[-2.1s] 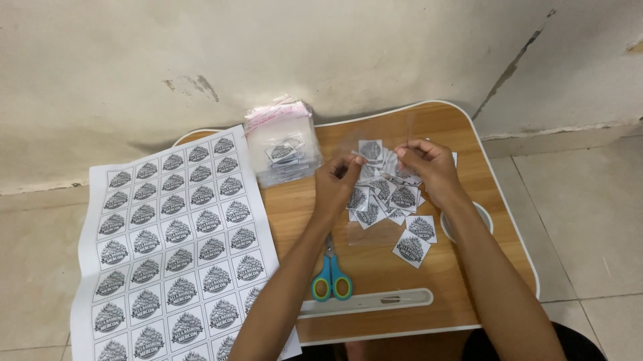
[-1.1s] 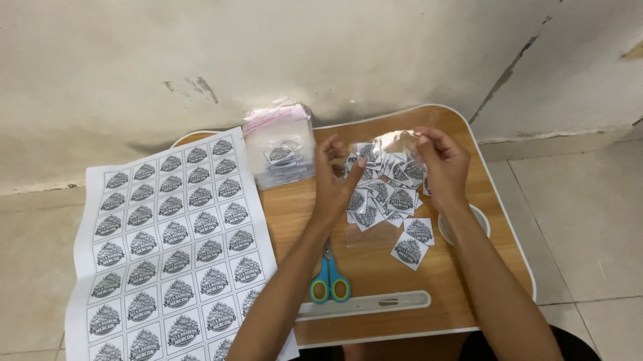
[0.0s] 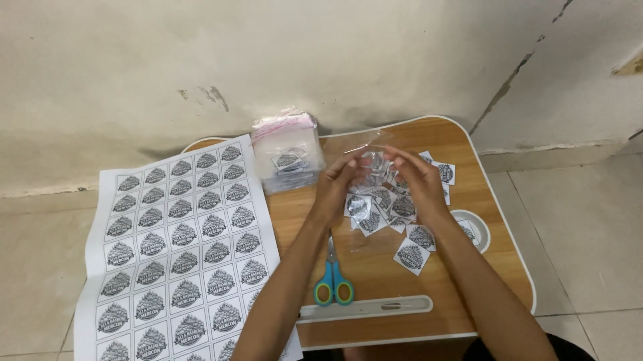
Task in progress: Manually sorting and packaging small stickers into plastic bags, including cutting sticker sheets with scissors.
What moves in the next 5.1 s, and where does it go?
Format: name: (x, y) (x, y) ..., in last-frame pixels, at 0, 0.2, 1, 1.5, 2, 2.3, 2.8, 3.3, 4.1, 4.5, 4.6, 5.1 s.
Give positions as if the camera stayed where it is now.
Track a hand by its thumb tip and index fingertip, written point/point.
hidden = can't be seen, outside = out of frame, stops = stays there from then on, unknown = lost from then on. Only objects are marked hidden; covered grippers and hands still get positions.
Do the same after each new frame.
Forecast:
clear plastic bag: (366, 160) (362, 157) (381, 159) (379, 160) (378, 161) (375, 167) (374, 171) (370, 172) (376, 167) (375, 161) (367, 162) (356, 167)
left hand: (357, 162)/(362, 150) (365, 166)/(368, 153) (356, 160)/(358, 148) (368, 170)/(367, 160) (367, 167)/(366, 162) (358, 160)/(357, 149) (361, 164)/(360, 156) (362, 163)/(362, 151) (358, 164)/(361, 147) (371, 177)/(365, 134) (374, 182)/(363, 130) (361, 167)/(355, 133)
right hand: (399, 158)/(388, 149) (407, 155)/(393, 147) (397, 159)/(393, 155) (418, 147)/(386, 153) (423, 147)/(387, 154) (416, 150)/(382, 158) (402, 166)/(386, 166) (404, 161)/(381, 165) (414, 159)/(380, 147) (416, 153)/(380, 143) (414, 154)/(376, 145) (409, 167)/(374, 171)

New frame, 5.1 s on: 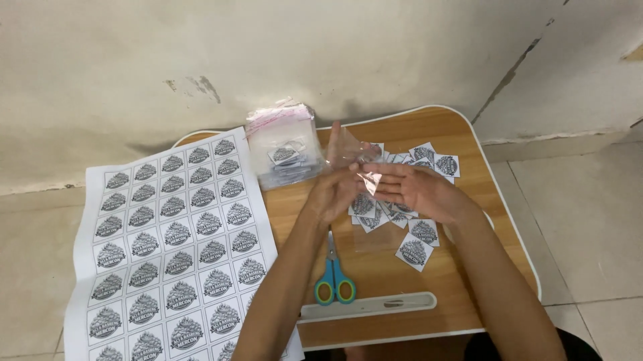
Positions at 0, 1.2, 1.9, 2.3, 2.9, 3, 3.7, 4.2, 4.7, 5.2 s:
clear plastic bag: (354, 160) (357, 161) (357, 161) (357, 164) (352, 163) (353, 161) (355, 163) (353, 160) (361, 158) (376, 149)
square logo sticker: hidden (420, 169) (411, 178) (409, 164) (416, 155) (414, 149) (404, 168) (389, 171) (371, 165) (380, 152)
left hand: (359, 161)/(353, 125) (350, 153)/(333, 121) (349, 154)/(335, 124) (350, 152)/(335, 123) (349, 155)/(333, 126) (351, 155)/(335, 126) (349, 154)/(336, 128) (349, 148)/(346, 131) (356, 151)/(365, 131) (370, 150)/(364, 160)
right hand: (409, 161)/(372, 165) (413, 173)/(417, 165) (406, 188)/(412, 170) (417, 164)/(421, 159) (416, 163)/(421, 146) (415, 160)/(419, 142) (409, 160)/(409, 150) (398, 167)/(398, 159) (393, 167)/(386, 159) (405, 155)/(399, 148)

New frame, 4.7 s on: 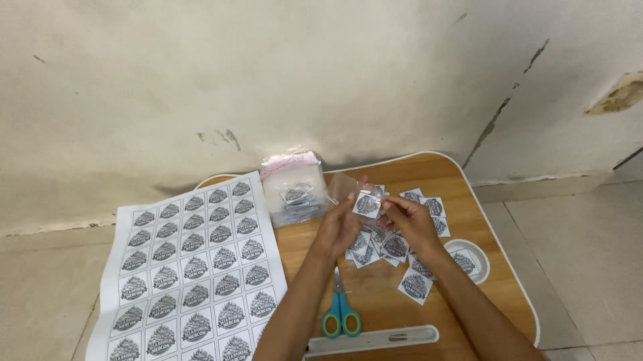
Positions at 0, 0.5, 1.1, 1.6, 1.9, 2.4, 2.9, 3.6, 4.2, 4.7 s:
clear plastic bag: (358, 199) (371, 191) (383, 192) (379, 194) (383, 196) (383, 195) (378, 194) (376, 195) (381, 193) (383, 194)
square logo sticker: (368, 205) (375, 194) (390, 195) (380, 195) (379, 197) (378, 198) (373, 195) (371, 196) stops
left hand: (354, 193)/(361, 176) (364, 192)/(360, 201) (361, 194)/(368, 191) (363, 197)/(368, 192) (363, 199)/(367, 195) (364, 199)/(366, 198) (361, 198)/(363, 198) (360, 198)/(362, 198) (366, 198)/(367, 197) (366, 200)/(369, 199)
right hand: (387, 207)/(381, 199) (396, 196)/(391, 190) (409, 190)/(404, 191) (408, 184)/(398, 189) (407, 183)/(396, 187) (406, 184)/(392, 191) (409, 185)/(397, 191) (410, 185)/(393, 195) (405, 188)/(391, 194) (403, 188)/(385, 196)

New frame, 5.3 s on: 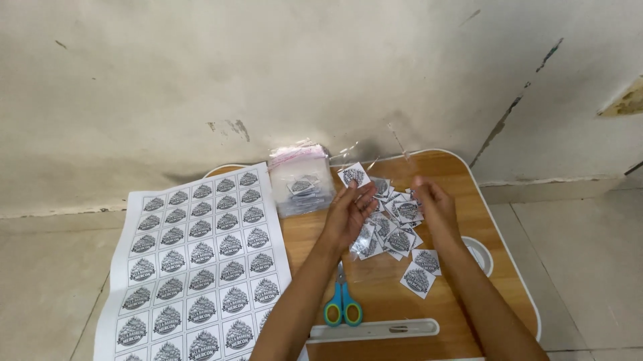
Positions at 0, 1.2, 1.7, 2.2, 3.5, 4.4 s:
clear plastic bag: (380, 165) (407, 185) (405, 186) (392, 188) (294, 184) (299, 182)
square logo sticker: (354, 178) (395, 198) (400, 204) (391, 207) (296, 186) (302, 185)
clear plastic bag: (377, 259) (377, 259) (377, 259) (377, 259) (377, 259) (367, 249)
left hand: (354, 181)/(359, 183) (331, 173)/(336, 156) (367, 181)/(349, 160) (365, 187)/(364, 188) (285, 179)/(284, 179) (377, 274)/(380, 247)

